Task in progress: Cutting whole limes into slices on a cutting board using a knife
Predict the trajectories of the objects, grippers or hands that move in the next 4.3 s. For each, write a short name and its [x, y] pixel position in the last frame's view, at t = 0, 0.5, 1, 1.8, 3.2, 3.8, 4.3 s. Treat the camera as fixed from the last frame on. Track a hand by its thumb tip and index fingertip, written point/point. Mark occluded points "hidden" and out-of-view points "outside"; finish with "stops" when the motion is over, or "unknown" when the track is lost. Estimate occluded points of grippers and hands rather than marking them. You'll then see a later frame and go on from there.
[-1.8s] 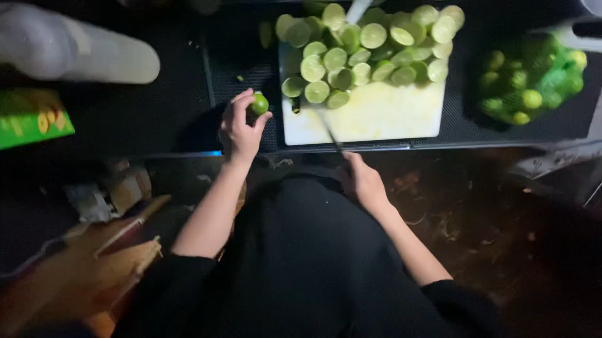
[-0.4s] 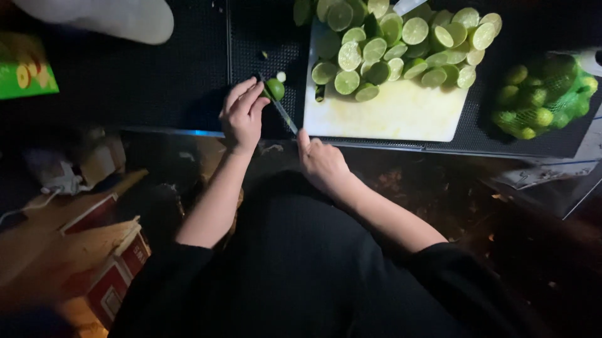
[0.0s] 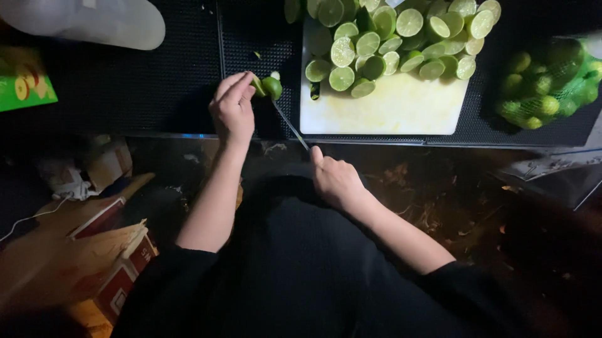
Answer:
black-handled kitchen knife: [297, 134] [362, 141] [419, 136] [435, 140] outside [599, 146] [546, 147]
green mesh bag of limes: [546, 84] [546, 84] [546, 84] [546, 84] [590, 106] [568, 96] [569, 93]
green lime: [268, 87] [290, 79] [336, 75] hidden hidden hidden hidden
left hand: [254, 83]/[251, 74] [299, 99]/[284, 65] [346, 80]/[343, 60] [382, 118]/[393, 103] [599, 95]/[582, 92] [572, 74]/[561, 86] [561, 59]/[557, 68]
right hand: [321, 169]/[319, 153] [372, 183]/[372, 164] [413, 173]/[417, 160] [425, 160]/[440, 146] [581, 155]/[594, 135] [580, 178]/[587, 158] [537, 181]/[539, 161]

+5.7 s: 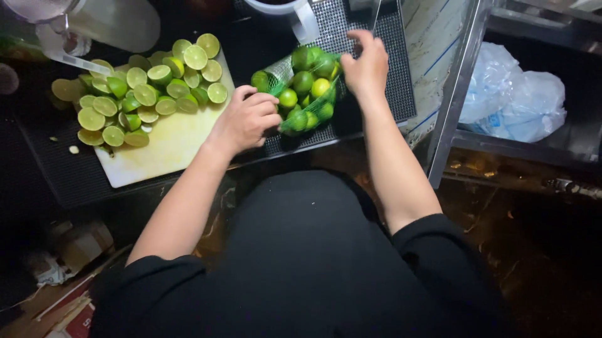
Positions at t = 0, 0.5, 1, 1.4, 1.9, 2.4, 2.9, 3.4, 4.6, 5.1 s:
black-handled kitchen knife: [373, 23] [364, 33] [372, 75] [340, 122] [220, 169] [215, 172] [212, 168] [253, 184] [337, 162] [252, 165]
green lime: [288, 98] [276, 92] [277, 86] [193, 121] [181, 145] [185, 141] [184, 142] [201, 140] hidden hidden
left hand: [260, 133]/[274, 124] [280, 109]/[272, 96] [281, 100]/[272, 79] [183, 119]/[184, 114] [175, 150]/[177, 148] [175, 146]/[176, 153] [179, 150]/[168, 140] [211, 142]/[199, 121] [291, 85]/[288, 87] [193, 149]/[181, 139]
right hand: [349, 56]/[349, 33] [344, 77]/[340, 51] [336, 111]/[344, 94] [329, 159]/[358, 134] [241, 205]/[239, 186] [231, 195]/[228, 180] [231, 196]/[228, 181] [254, 211]/[262, 200] [327, 197]/[339, 184] [267, 195]/[269, 178]

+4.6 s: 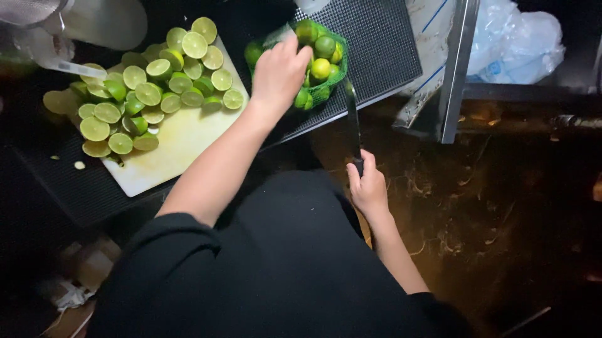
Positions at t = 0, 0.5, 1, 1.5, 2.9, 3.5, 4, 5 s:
black-handled kitchen knife: [355, 131] [271, 149] [243, 152] [239, 149] [355, 116] [263, 148] [255, 149] [282, 147]
green lime: hidden [199, 139] [200, 134] [195, 127] [175, 121] [175, 121] [175, 121] hidden
yellow lime: [321, 69] [321, 69] [321, 69] [321, 69] [322, 67] [202, 131] [195, 134] [205, 122]
left hand: [301, 58]/[299, 61] [208, 143]/[195, 135] [200, 143]/[200, 141] [197, 137]/[184, 129] [333, 84]/[311, 70] [205, 138]/[201, 132] [199, 140]/[201, 140] [230, 130]/[212, 113]
right hand: [351, 167]/[359, 153] [292, 176]/[289, 159] [268, 166]/[259, 155] [265, 160]/[255, 150] [348, 148]/[355, 138] [288, 172]/[280, 154] [283, 166]/[278, 157] [295, 173]/[297, 160]

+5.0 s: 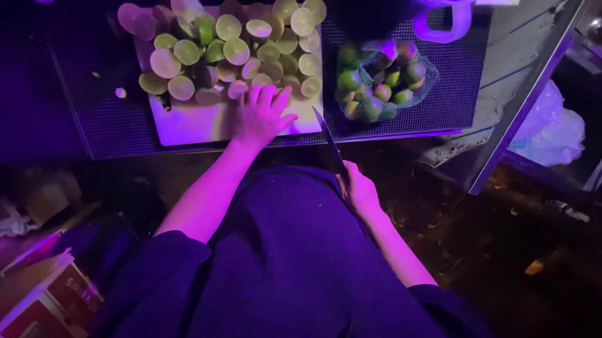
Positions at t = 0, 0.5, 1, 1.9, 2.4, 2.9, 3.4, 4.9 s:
black-handled kitchen knife: [333, 147] [344, 148] [389, 145] [420, 125] [427, 91] [342, 135] [317, 145] [353, 143]
light green lime: [382, 92] [382, 92] [382, 92] [404, 82] [400, 109] [280, 112] [284, 110] [295, 96]
left hand: [291, 113]/[287, 91] [295, 104]/[296, 87] [383, 93]/[387, 92] [398, 94]/[399, 72] [413, 106]/[410, 95] [288, 120]/[279, 105] [277, 114]/[282, 114] [308, 105]/[307, 85]
right hand: [338, 176]/[342, 165] [345, 177]/[350, 166] [374, 174]/[386, 166] [403, 153]/[408, 147] [400, 133]/[409, 118] [350, 163]/[351, 142] [338, 179]/[332, 158] [354, 176]/[359, 160]

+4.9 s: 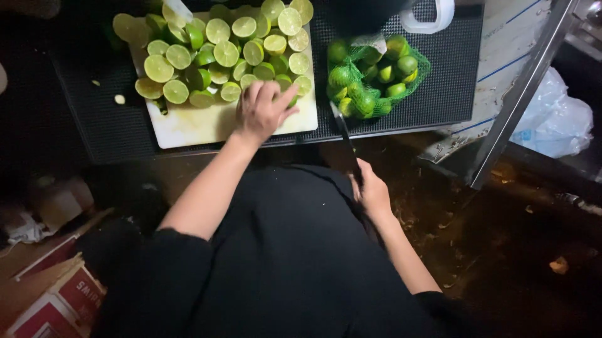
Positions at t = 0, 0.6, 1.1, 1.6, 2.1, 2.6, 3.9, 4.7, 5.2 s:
black-handled kitchen knife: [347, 142] [327, 139] [343, 133] [369, 130] [415, 126] [403, 111] [289, 140] [337, 138] [369, 135]
yellow-green lime: hidden hidden hidden hidden hidden [365, 83] [252, 117] [260, 94] hidden
left hand: [298, 105]/[297, 85] [301, 96]/[295, 79] [277, 103]/[273, 98] [296, 81]/[288, 81] [383, 84]/[377, 63] [370, 98]/[359, 73] [249, 128]/[239, 119] [274, 94]/[264, 72] [306, 53]/[293, 30]
right hand: [350, 174]/[354, 158] [329, 165]/[332, 149] [343, 164]/[347, 149] [365, 163]/[370, 149] [402, 157]/[412, 147] [400, 139]/[405, 125] [321, 160]/[309, 146] [345, 171]/[346, 156] [367, 166]/[374, 150]

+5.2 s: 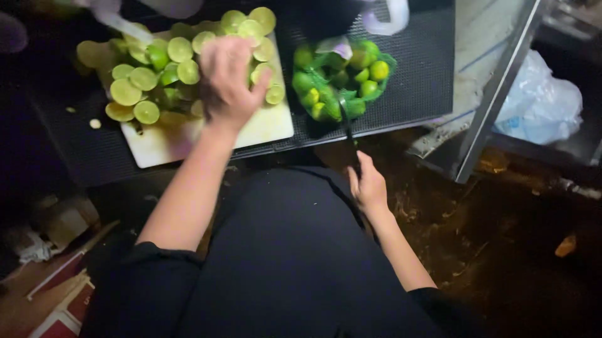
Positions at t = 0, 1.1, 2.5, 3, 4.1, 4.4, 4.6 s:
black-handled kitchen knife: [350, 137] [302, 143] [304, 147] [321, 140] [399, 126] [407, 130] [407, 125]
green lime: hidden [243, 121] [239, 109] stops
left hand: [269, 66]/[252, 44] [251, 126]/[240, 120] [254, 116]/[236, 99] [222, 70]/[217, 40] [344, 71]/[344, 77] [326, 69]/[335, 46] [339, 80]/[342, 48]
right hand: [350, 169]/[357, 152] [314, 170]/[307, 146] [323, 175]/[319, 155] [336, 176]/[332, 157] [385, 159]/[393, 150] [395, 160]/[404, 150] [398, 156]/[406, 146]

